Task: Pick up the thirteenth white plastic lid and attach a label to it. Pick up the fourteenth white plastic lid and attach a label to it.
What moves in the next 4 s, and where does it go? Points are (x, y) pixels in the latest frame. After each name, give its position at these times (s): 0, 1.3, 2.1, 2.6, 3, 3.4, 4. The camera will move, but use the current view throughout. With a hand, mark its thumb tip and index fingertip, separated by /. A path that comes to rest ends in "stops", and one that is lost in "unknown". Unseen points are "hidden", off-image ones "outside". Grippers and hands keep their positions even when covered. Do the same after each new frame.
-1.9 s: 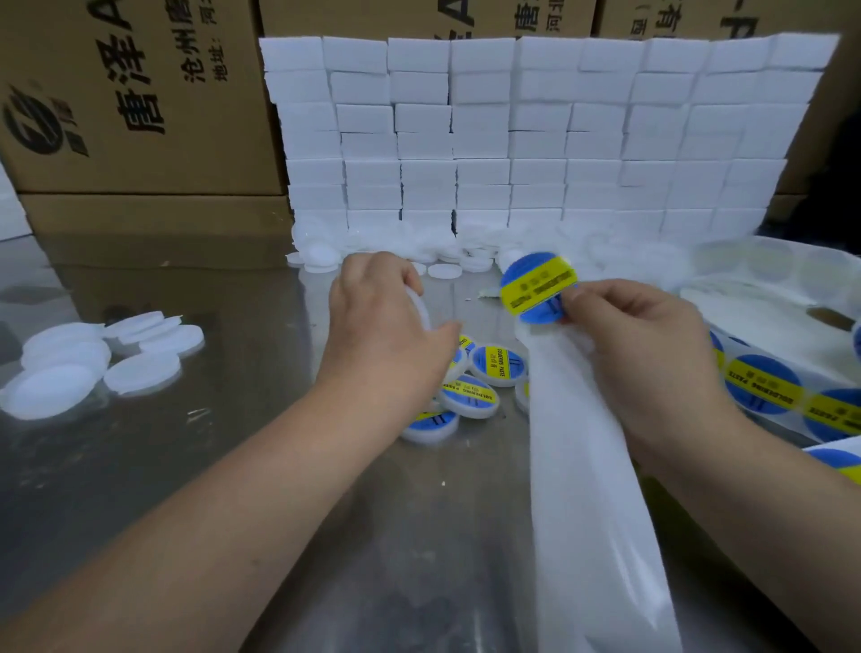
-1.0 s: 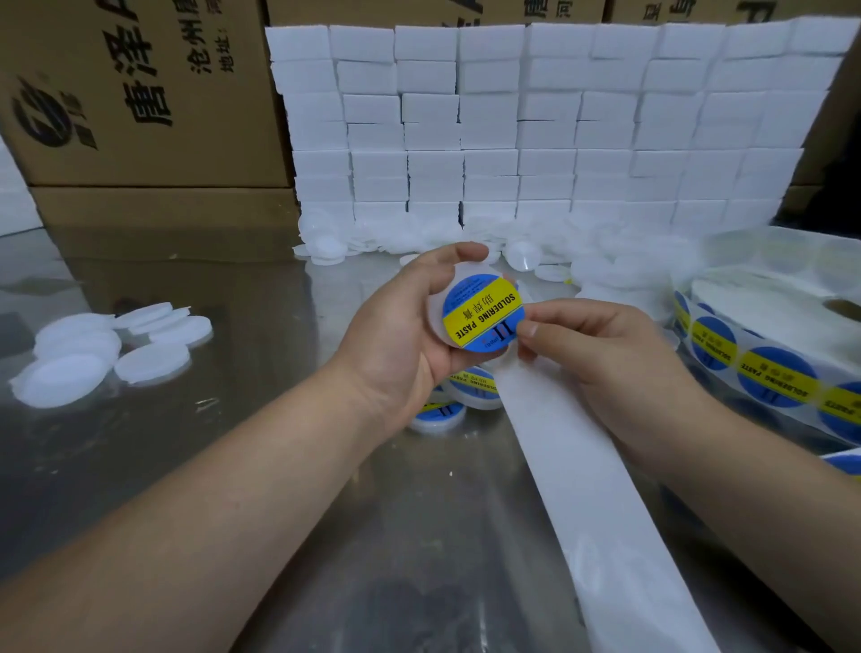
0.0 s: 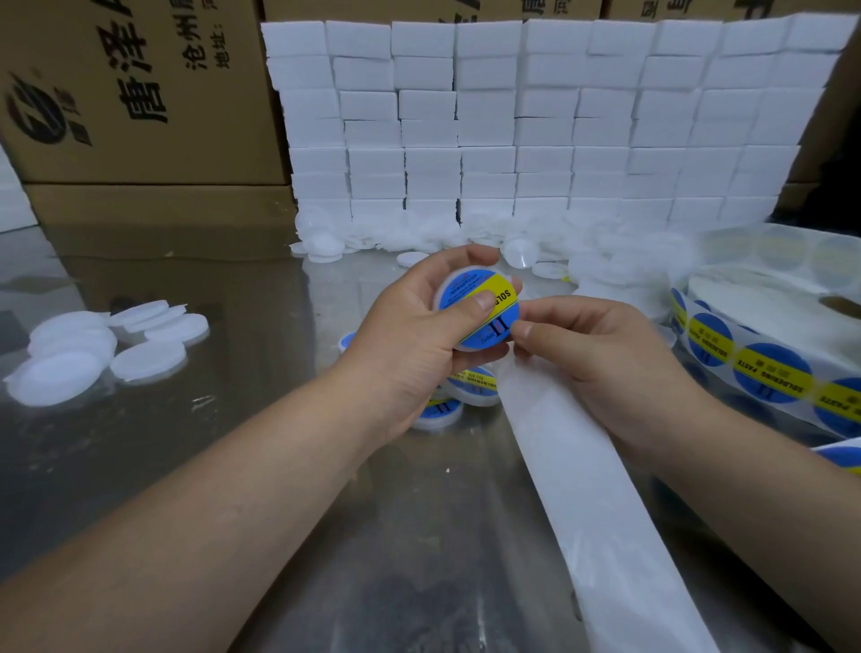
white plastic lid: (476, 308) (430, 300) hidden hidden (423, 352) stops
round blue and yellow label: (479, 308) (431, 296) hidden hidden (423, 348) stops
round blue and yellow label: hidden hidden hidden (506, 279) (568, 280) (543, 310) (525, 299)
white label backing strip: (581, 478) (581, 477) (535, 465) (504, 455) (561, 448) (541, 379) (528, 369)
left hand: (500, 291)/(507, 257) (396, 262)/(410, 296) (478, 270)/(488, 238) (501, 334)/(519, 221) (433, 242)/(425, 191) (399, 257)/(407, 244) (430, 241)/(422, 239)
right hand: (501, 325)/(483, 326) (558, 271)/(525, 311) (491, 358)/(520, 268) (525, 284)/(489, 289) (568, 300)/(556, 270) (529, 349)/(527, 295) (520, 355)/(511, 316)

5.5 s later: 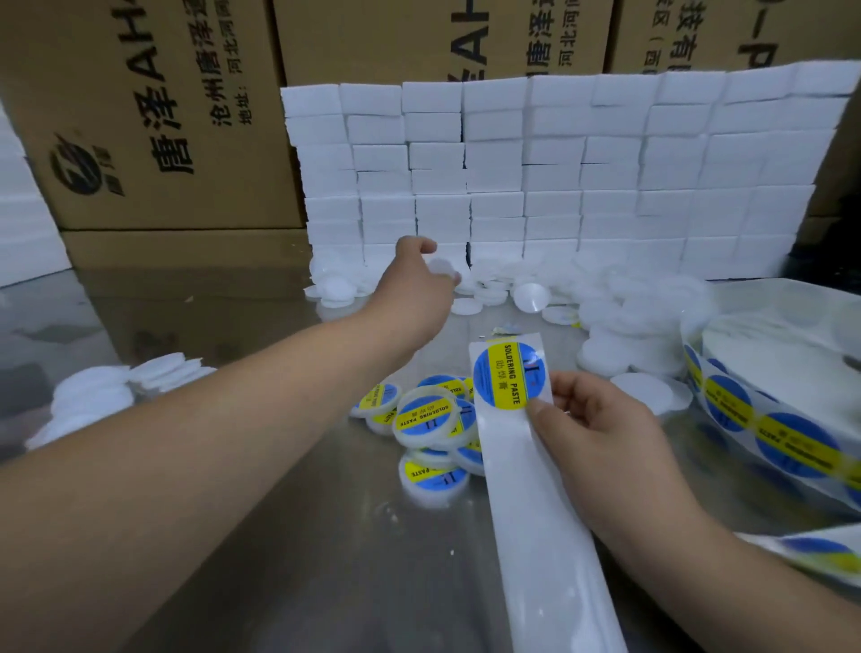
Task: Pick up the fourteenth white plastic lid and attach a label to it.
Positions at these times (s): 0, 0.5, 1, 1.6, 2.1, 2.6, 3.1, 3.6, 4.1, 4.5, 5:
white plastic lid: (441, 271) (449, 321) (461, 400) (456, 397) (409, 358) (424, 367) (398, 342) (458, 375) (477, 395) (478, 392) (489, 400)
round blue and yellow label: (510, 376) (514, 381) (490, 398) (468, 401) (474, 348) (531, 378) (522, 361) (485, 385) (482, 393) (482, 393) (494, 398)
white label backing strip: (538, 512) (543, 544) (546, 560) (547, 557) (553, 549) (572, 554) (571, 556) (564, 568) stops
left hand: (445, 271)/(444, 244) (508, 388)/(517, 363) (525, 409)/(506, 401) (504, 384)/(507, 392) (452, 329)/(450, 364) (510, 389)/(469, 362) (414, 346)/(431, 327) (452, 331)/(489, 316) (482, 358)/(511, 337) (496, 360)/(512, 334) (512, 381)/(542, 361)
right hand: (522, 393)/(510, 388) (518, 395)/(503, 403) (501, 404)/(493, 420) (502, 402)/(481, 400) (557, 407)/(512, 406) (545, 353)/(526, 392) (546, 366)/(536, 393) (507, 388)/(492, 396) (504, 390)/(489, 408) (504, 391)/(489, 417) (504, 394)/(519, 439)

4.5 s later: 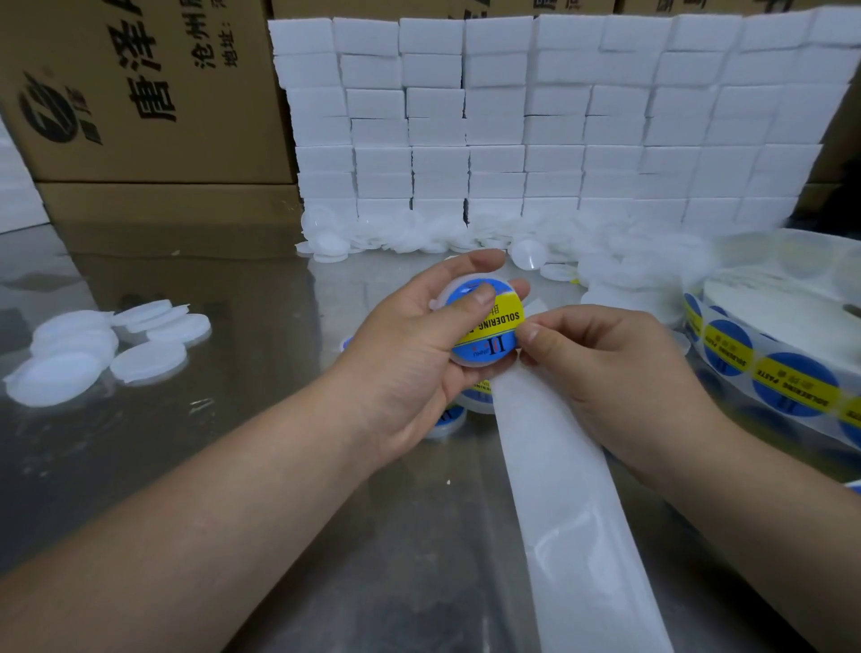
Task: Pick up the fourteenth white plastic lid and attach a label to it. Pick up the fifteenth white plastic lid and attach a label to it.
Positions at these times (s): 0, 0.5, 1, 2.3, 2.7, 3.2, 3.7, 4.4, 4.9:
white plastic lid: (479, 320) (492, 325) (497, 351) hidden hidden hidden hidden hidden hidden
round blue and yellow label: (483, 320) (496, 326) (498, 348) hidden hidden hidden hidden hidden hidden
white label backing strip: (565, 491) (563, 492) (547, 499) (543, 476) (538, 481) hidden hidden hidden hidden
left hand: (498, 287)/(516, 258) (515, 307)/(549, 279) (509, 287)/(524, 307) (492, 303)/(501, 278) (482, 302)/(499, 269) unknown
right hand: (506, 320)/(491, 342) (505, 325)/(520, 369) (515, 304)/(527, 367) (524, 341)/(516, 304) (493, 383)/(517, 340) unknown

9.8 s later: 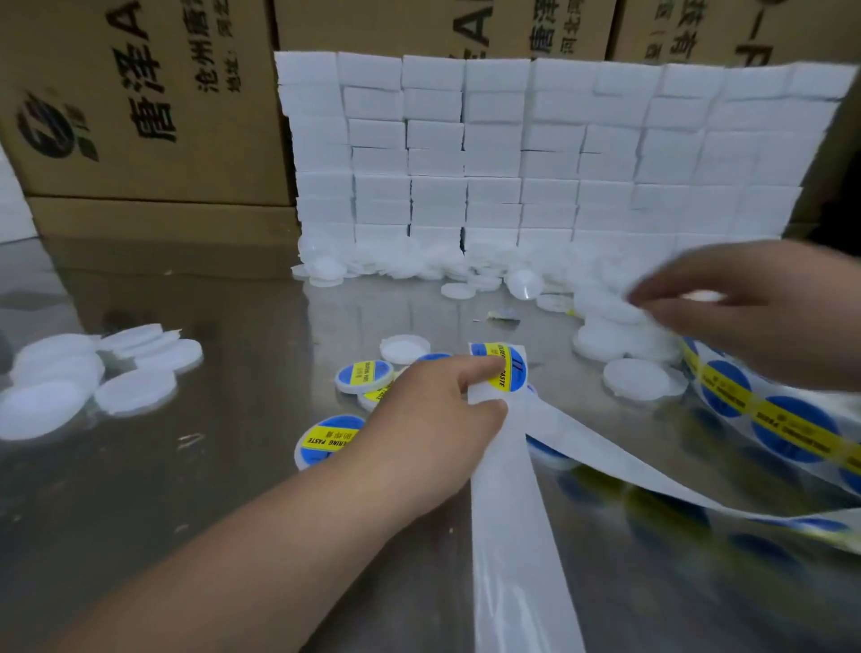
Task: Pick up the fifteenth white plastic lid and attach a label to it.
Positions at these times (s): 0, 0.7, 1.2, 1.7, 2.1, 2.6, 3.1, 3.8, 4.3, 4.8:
white plastic lid: hidden hidden (558, 237) (579, 355) (573, 376) (445, 308) (421, 299) (455, 359) (401, 316) (384, 311)
round blue and yellow label: hidden (501, 355) (484, 330) (509, 345) (530, 359) (497, 315) (489, 320) (500, 332) (460, 300) (464, 307)
white label backing strip: hidden (517, 485) (512, 497) (532, 522) (564, 541) (523, 499) (529, 504) (520, 515) (527, 512) (561, 524)

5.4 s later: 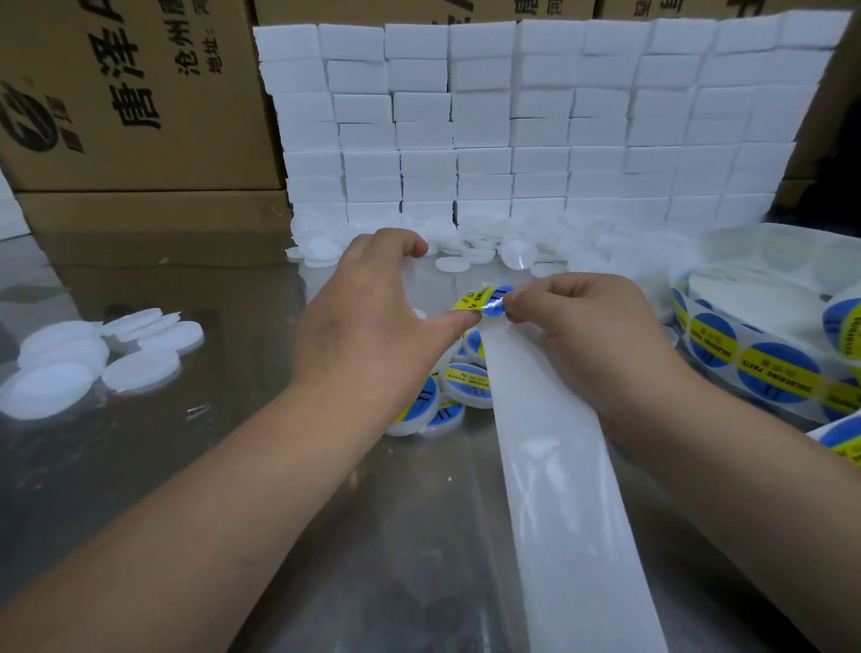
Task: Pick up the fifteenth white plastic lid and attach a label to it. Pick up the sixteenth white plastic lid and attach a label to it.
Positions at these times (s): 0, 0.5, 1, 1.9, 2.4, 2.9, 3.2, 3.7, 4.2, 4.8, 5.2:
white plastic lid: (393, 274) (407, 274) (446, 291) (455, 297) (451, 279) (473, 312) (467, 321) (426, 340) hidden hidden hidden
round blue and yellow label: (483, 302) (444, 306) (459, 293) (459, 297) (452, 277) (473, 308) (468, 317) (427, 336) hidden hidden hidden
white label backing strip: (558, 478) (555, 481) (565, 484) (565, 488) (558, 487) (536, 495) (533, 493) (541, 473) (511, 471) (505, 465) (543, 469)
left hand: (479, 304)/(436, 241) (401, 271)/(407, 223) (437, 264)/(461, 234) (468, 284)/(472, 237) (455, 263)/(467, 218) (464, 275)/(487, 267) (461, 264)/(483, 282) (406, 284)/(416, 323) (456, 276)/(469, 237) (458, 334)/(497, 269) (489, 324)/(519, 326)
right hand: (500, 295)/(498, 319) (468, 303)/(468, 323) (482, 289)/(477, 312) (484, 292)/(482, 317) (483, 277)/(511, 331) (471, 289)/(490, 332) (487, 272)/(489, 347) (510, 306)/(500, 305) (475, 311)/(506, 245) (488, 286)/(488, 300) (504, 311)/(484, 288)

